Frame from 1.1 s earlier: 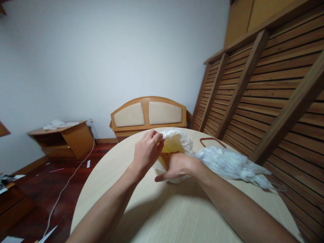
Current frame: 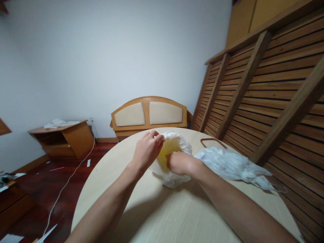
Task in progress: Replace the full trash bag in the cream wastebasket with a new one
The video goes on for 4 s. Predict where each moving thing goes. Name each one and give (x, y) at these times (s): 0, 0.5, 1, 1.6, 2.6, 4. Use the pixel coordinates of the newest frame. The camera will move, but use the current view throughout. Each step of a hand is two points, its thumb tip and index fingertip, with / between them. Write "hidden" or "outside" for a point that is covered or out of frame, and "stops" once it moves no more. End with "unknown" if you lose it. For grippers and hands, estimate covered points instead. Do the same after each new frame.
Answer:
new white plastic trash bag: (174, 154) (173, 162) (173, 165) (172, 163) (176, 189) (177, 190)
left hand: (162, 141)/(162, 141) (161, 142)/(162, 142) (160, 142)/(161, 144) (156, 138)/(156, 140) (163, 151)/(158, 154) (162, 148)/(161, 149)
right hand: (169, 164)/(169, 165) (168, 159)/(165, 160) (167, 157)/(165, 162) (175, 140)/(176, 144) (170, 146)/(170, 149) (169, 144)/(167, 146)

